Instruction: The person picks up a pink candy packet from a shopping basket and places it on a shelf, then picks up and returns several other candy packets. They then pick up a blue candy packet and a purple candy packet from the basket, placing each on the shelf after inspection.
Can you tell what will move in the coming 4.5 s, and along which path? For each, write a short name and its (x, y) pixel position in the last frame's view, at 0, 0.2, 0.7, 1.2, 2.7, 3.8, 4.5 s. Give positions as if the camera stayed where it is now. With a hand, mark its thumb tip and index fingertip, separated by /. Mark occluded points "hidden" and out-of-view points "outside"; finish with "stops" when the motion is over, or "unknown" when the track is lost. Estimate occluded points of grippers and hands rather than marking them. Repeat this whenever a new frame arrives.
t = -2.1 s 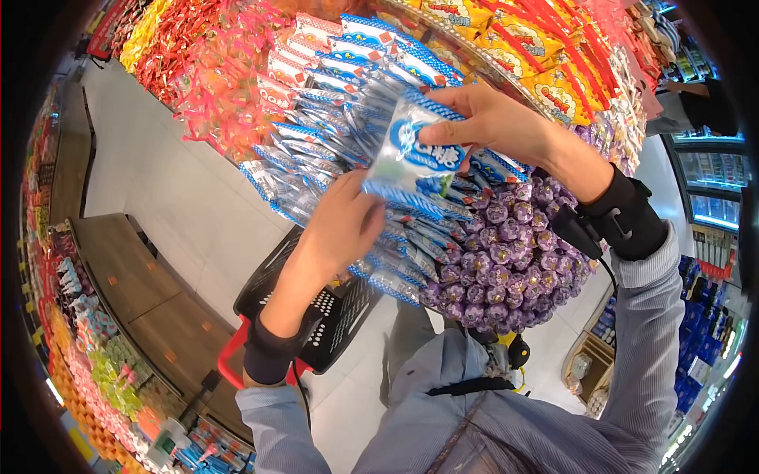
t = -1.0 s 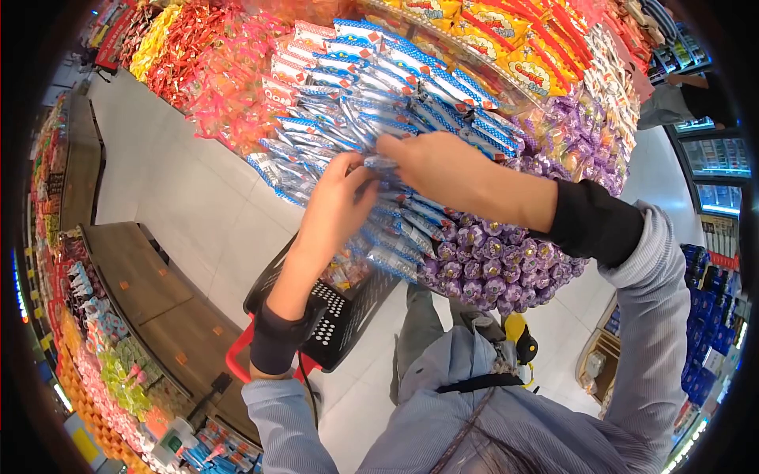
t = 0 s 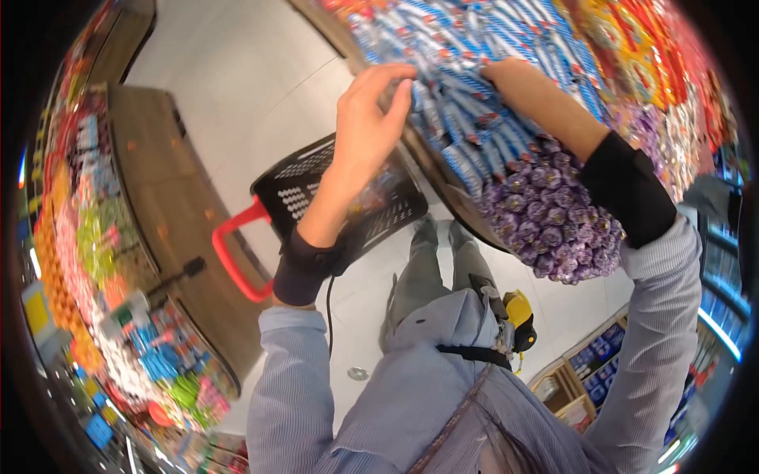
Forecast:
left hand: (406, 84)/(408, 72) (329, 168)/(329, 156) (325, 299)/(319, 291) (318, 300)/(313, 294) (346, 222)/(342, 218) (356, 205)/(350, 200) (358, 203)/(353, 198)
right hand: (496, 82)/(491, 79) (497, 76)/(491, 70) (377, 291)/(368, 276) (400, 258)/(397, 252) (383, 200)/(384, 197) (378, 177)/(378, 171) (374, 163)/(375, 157)

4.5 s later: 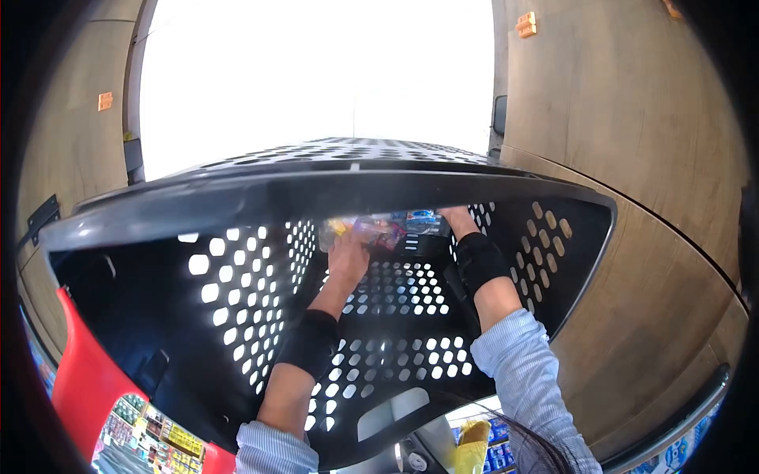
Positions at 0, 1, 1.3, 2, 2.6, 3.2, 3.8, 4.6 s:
purple wrapped lollipop: hidden (428, 241) (447, 283) (466, 424) outside outside hidden hidden
left hand: (364, 252)/(358, 232) (394, 267)/(388, 245) (400, 309)/(402, 295) (409, 451)/(412, 440) outside outside outside unknown
right hand: (432, 188)/(437, 176) (422, 245)/(437, 232) (443, 288)/(456, 269) (482, 429)/(493, 400) outside unknown

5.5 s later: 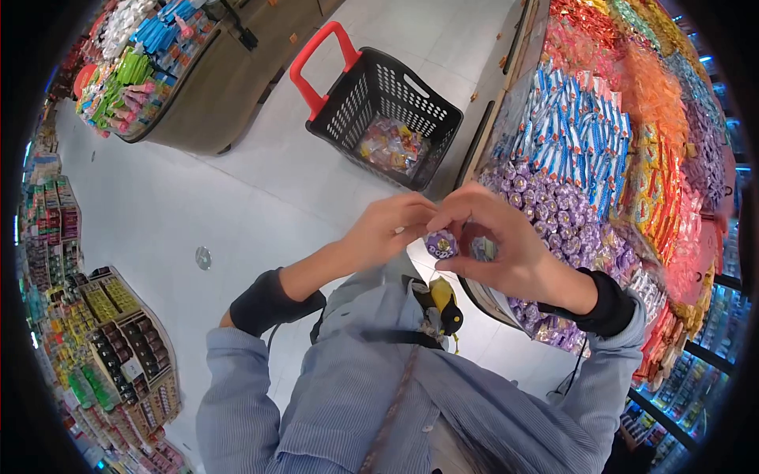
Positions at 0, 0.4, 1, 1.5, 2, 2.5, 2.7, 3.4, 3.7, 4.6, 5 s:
purple wrapped lollipop: (441, 244) (479, 296) (588, 344) (611, 328) (637, 270) (621, 235) (607, 229) (591, 236) (588, 237) (595, 233) (589, 237)
left hand: (425, 231)/(437, 221) (464, 275)/(479, 265) (566, 340)/(573, 332) (585, 330)/(591, 321) (589, 281)/(599, 269) (584, 270)/(594, 251) (582, 271)/(592, 253) (582, 271)/(592, 258) (580, 274)/(592, 259) stops
right hand: (446, 267)/(434, 232) (490, 320)/(492, 292) (598, 355)/(604, 344) (613, 339)/(623, 325) (637, 282)/(647, 271) (622, 244)/(625, 232) (606, 238)/(608, 226) (594, 243)/(592, 233) (592, 240)/(592, 232) (598, 232)/(595, 227) (596, 239)/(597, 231)

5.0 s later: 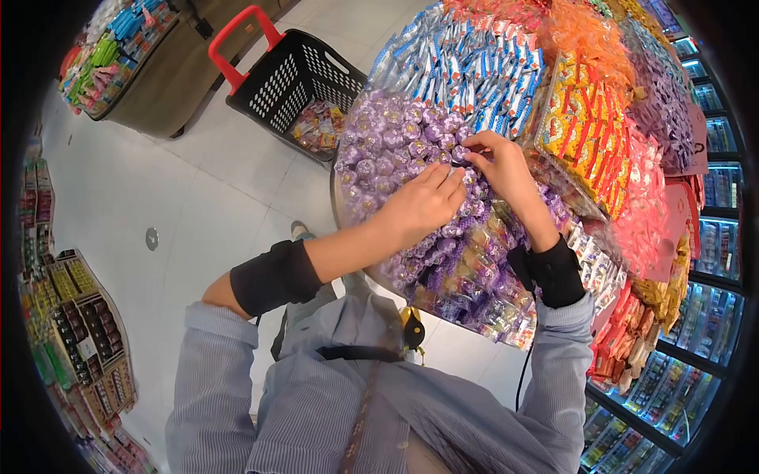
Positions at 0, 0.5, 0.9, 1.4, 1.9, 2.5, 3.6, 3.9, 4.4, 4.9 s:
purple wrapped lollipop: (460, 155) (468, 178) (420, 171) (424, 177) (430, 179) (433, 188) (362, 252) (371, 259) (379, 260) (398, 247)
left hand: (442, 204)/(458, 184) (437, 199)/(455, 183) (414, 181)/(420, 167) (424, 186)/(420, 173) (421, 190)/(418, 181) (428, 192)/(426, 183) (360, 262)/(362, 246) (363, 272)/(376, 259) (368, 272)/(378, 259) (382, 261)/(405, 243)
right hand: (471, 157)/(471, 146) (478, 169)/(478, 162) (483, 226)/(484, 212) (473, 239)/(475, 225) (461, 245)/(462, 231) (464, 249)/(462, 235) (464, 263)/(463, 250) (422, 277)/(415, 257) (416, 284)/(407, 258) unknown

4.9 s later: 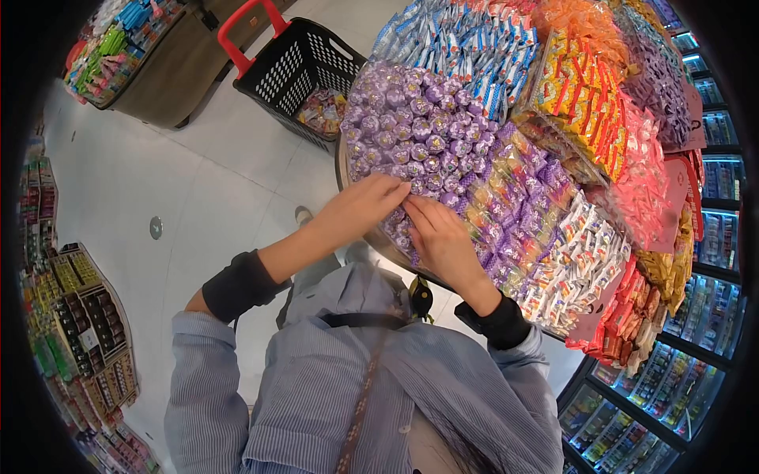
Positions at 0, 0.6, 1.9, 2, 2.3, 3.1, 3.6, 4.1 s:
purple wrapped lollipop: (401, 192) (415, 195) (434, 214) (429, 211) (426, 204) (415, 206) (416, 208) hidden
left hand: (386, 208)/(408, 188) (401, 207)/(412, 189) (402, 211)/(409, 196) (402, 212)/(409, 197) (402, 211)/(407, 197) (401, 212)/(405, 197) (401, 215)/(407, 201) (389, 212)/(400, 196)

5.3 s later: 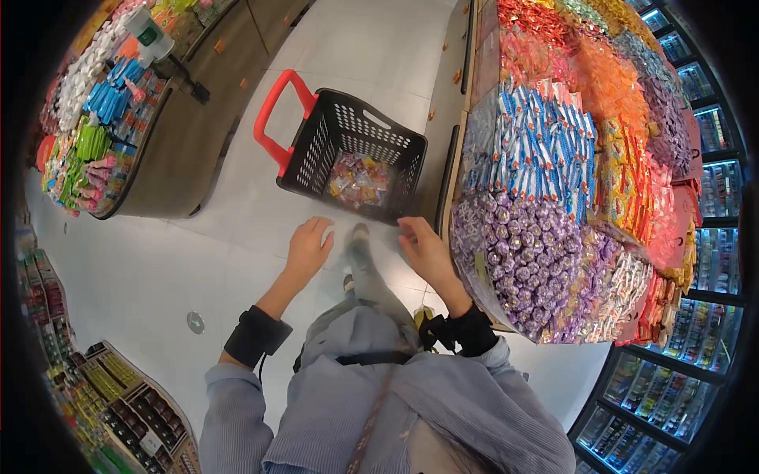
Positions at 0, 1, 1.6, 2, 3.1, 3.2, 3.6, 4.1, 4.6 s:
left hand: (331, 234)/(331, 226) (330, 173)/(332, 168) (333, 171)/(334, 168) (344, 182)/(344, 180) (346, 178)/(348, 177) (347, 178)/(349, 176) (356, 175)/(362, 168) (361, 177)/(366, 173) (353, 179)/(357, 175)
right hand: (403, 240)/(404, 223) (365, 170)/(368, 164) (353, 175)/(354, 172) (361, 190)/(361, 190) (373, 194)/(372, 195) (373, 192)/(372, 193) (368, 190)/(367, 191) stops

